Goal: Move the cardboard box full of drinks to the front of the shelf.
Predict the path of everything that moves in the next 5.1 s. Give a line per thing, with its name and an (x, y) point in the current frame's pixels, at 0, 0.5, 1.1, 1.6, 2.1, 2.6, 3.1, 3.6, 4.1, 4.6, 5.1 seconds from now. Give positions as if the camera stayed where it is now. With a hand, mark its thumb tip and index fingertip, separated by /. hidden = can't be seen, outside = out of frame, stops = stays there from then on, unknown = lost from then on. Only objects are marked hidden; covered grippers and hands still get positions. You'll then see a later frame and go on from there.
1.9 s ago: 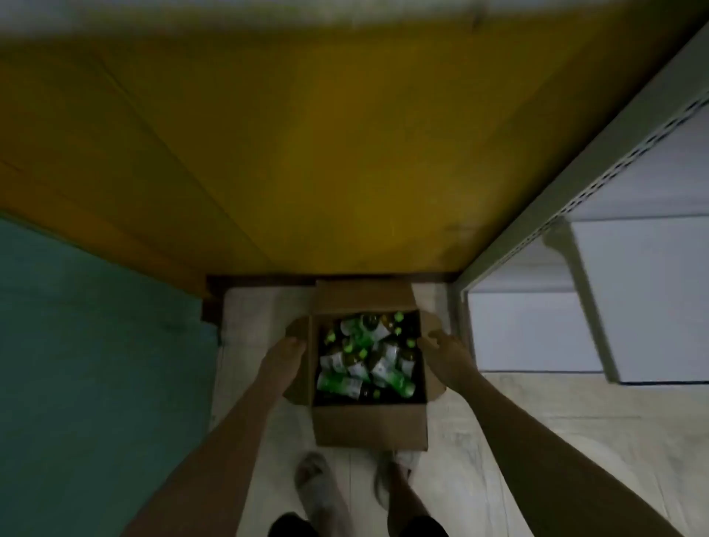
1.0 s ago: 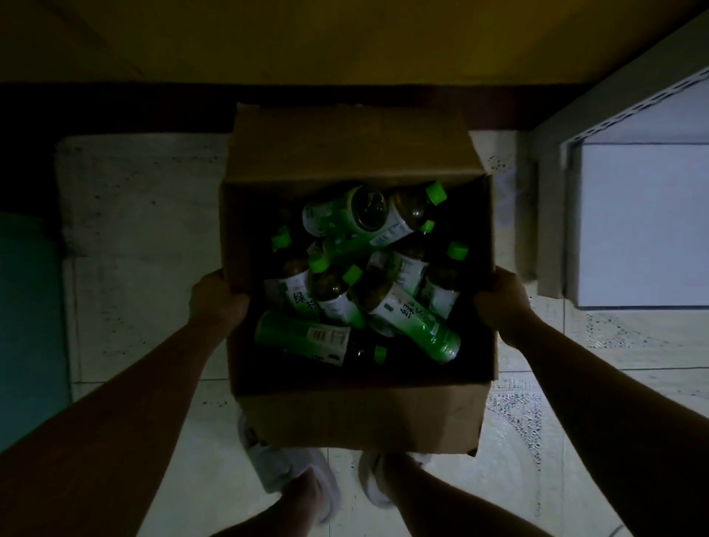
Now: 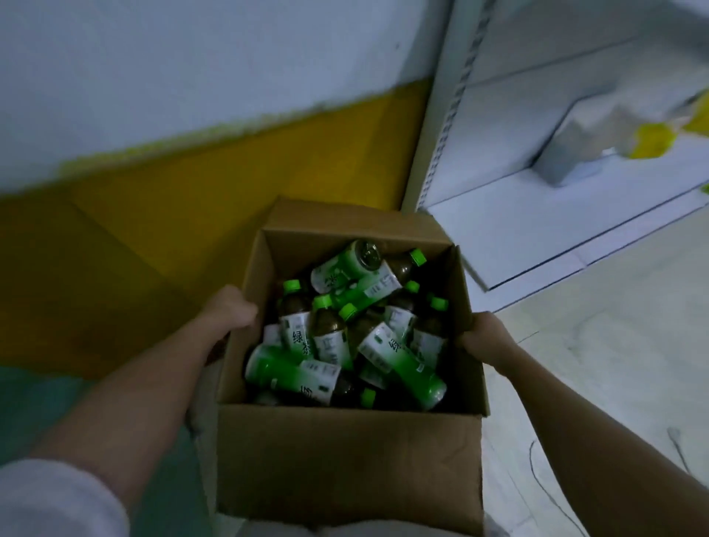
open cardboard box of drinks: (352, 352) (535, 338) outside outside outside outside outside outside outside outside outside
left hand: (252, 316)/(246, 316) (410, 260)/(404, 258) outside outside outside outside outside outside outside outside outside
right hand: (460, 340)/(456, 339) outside outside outside outside outside outside outside outside outside outside

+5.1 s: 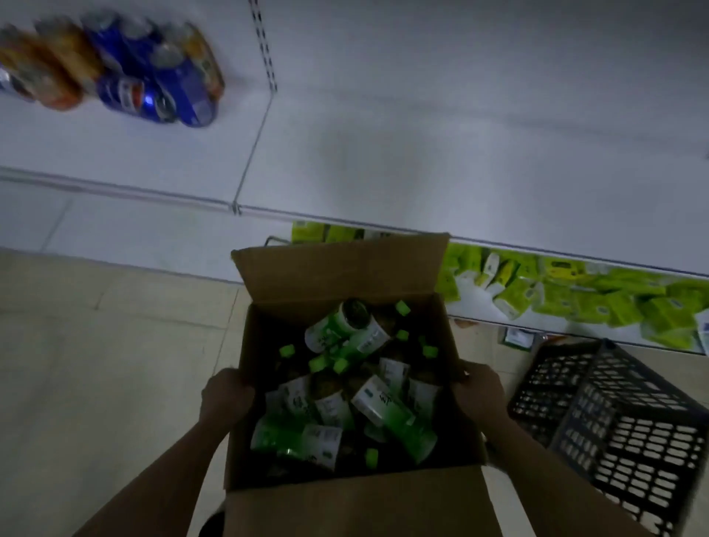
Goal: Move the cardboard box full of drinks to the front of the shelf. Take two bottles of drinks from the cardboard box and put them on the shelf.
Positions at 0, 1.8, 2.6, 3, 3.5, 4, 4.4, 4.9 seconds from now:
open cardboard box of drinks: (354, 393) (368, 358) (365, 364) stops
green tea bottle: (308, 443) (308, 443) (308, 443) (344, 383) (342, 383) (344, 358) (340, 350) (327, 336)
green tea bottle: (390, 415) (390, 415) (390, 415) (375, 378) (376, 370) (386, 373) (381, 382) (389, 333)
left hand: (248, 395)/(246, 397) (324, 340)/(321, 332) (342, 380)/(343, 370) (340, 385)/(345, 370) (339, 387)/(347, 371) (351, 366)/(342, 349) (347, 348)/(339, 326) (333, 294)/(329, 265)
right hand: (456, 382)/(446, 370) (417, 350)/(415, 351) (388, 376)/(385, 383) (371, 373)/(386, 361) (370, 381)/(385, 361) (377, 358)/(392, 347) (369, 345)/(387, 329) (376, 291)/(400, 261)

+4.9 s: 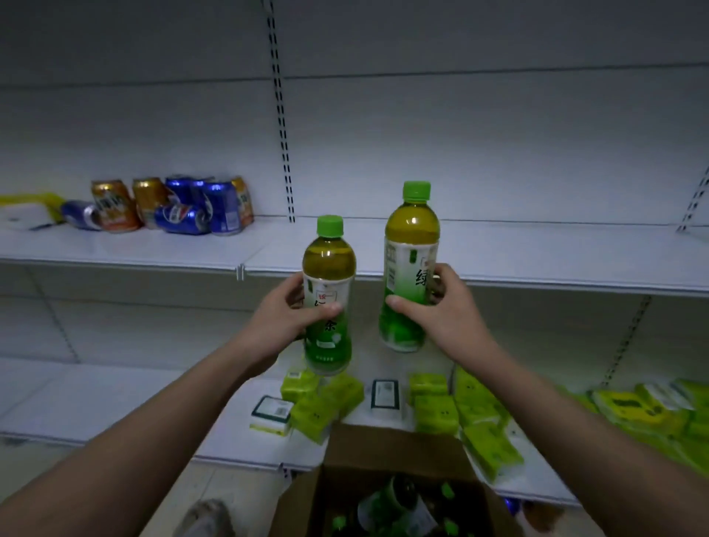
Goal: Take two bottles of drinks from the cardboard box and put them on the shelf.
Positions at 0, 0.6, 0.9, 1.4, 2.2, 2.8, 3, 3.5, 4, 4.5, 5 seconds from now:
green tea bottle: (328, 297) (314, 206) (311, 203) (313, 202) (307, 195) (297, 185) stops
green tea bottle: (409, 269) (390, 200) (388, 203) (384, 203) (352, 194) (334, 184) stops
left hand: (338, 312)/(332, 283) (324, 204)/(309, 188) (319, 203)/(312, 191) (334, 242)/(312, 208) (322, 232)/(301, 207) (310, 217)/(292, 205) (310, 218)/(289, 202) (313, 221)/(291, 205) (312, 222)/(292, 206) (312, 218)/(304, 211) (306, 305)/(307, 304)
right hand: (389, 302)/(412, 270) (365, 223)/(394, 198) (362, 225)/(391, 202) (371, 236)/(390, 205) (346, 231)/(361, 199) (325, 219)/(342, 200) (326, 221)/(348, 201) (333, 225)/(342, 214) (335, 220)/(341, 216) (325, 218)/(337, 224) (343, 287)/(348, 295)

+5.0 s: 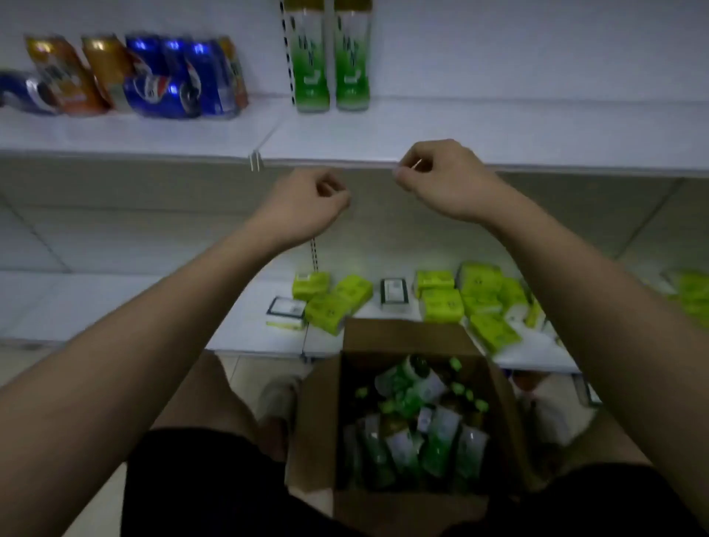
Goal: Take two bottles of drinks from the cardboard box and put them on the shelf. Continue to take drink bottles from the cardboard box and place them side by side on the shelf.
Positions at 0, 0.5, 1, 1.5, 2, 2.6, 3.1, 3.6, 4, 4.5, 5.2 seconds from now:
green tea bottle: (371, 443) (371, 443) (370, 423) (366, 425) (377, 426) (380, 341) (380, 194) (372, 36) (349, 54) (351, 60) (379, 52)
green tea bottle: (401, 448) (401, 448) (400, 434) (395, 435) (414, 428) (440, 347) (473, 195) (472, 38) (455, 55) stops
left hand: (348, 193)/(346, 193) (356, 418)/(357, 423) (375, 422)/(355, 413) (381, 409)/(370, 409) (396, 426)/(370, 413) (394, 331)/(363, 311) (393, 165)/(364, 139) outside outside (368, 117)/(333, 51) (391, 115)/(366, 88)
right hand: (393, 170)/(396, 180) (435, 413)/(438, 426) (402, 428)/(406, 431) (383, 441)/(399, 429) (397, 439)/(410, 429) (424, 348)/(445, 332) (463, 182)/(483, 153) outside (451, 6)/outside (433, 74)/(461, 43) (427, 108)/(448, 76)

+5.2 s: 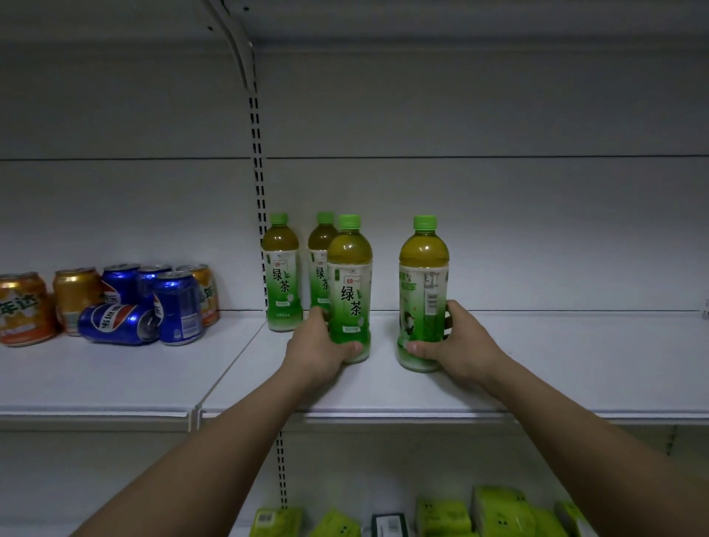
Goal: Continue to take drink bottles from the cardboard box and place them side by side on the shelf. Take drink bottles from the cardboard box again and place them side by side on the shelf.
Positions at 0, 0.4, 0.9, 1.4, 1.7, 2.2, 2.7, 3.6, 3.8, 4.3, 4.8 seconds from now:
green tea bottle: (349, 290) (364, 274) stops
green tea bottle: (423, 296) (410, 278) (404, 272) (405, 271) stops
left hand: (365, 347)/(337, 316) (377, 318)/(345, 298) (378, 309)/(348, 295) (376, 308)/(348, 290) (372, 313)/(350, 299) (385, 335)/(364, 339) (421, 523)/(423, 513) outside outside outside outside
right hand: (404, 344)/(422, 308) (394, 317)/(411, 293) (393, 313)/(409, 290) (399, 314)/(410, 288) (402, 315)/(420, 297) (418, 339)/(430, 345) (460, 494)/(458, 503) outside outside outside outside

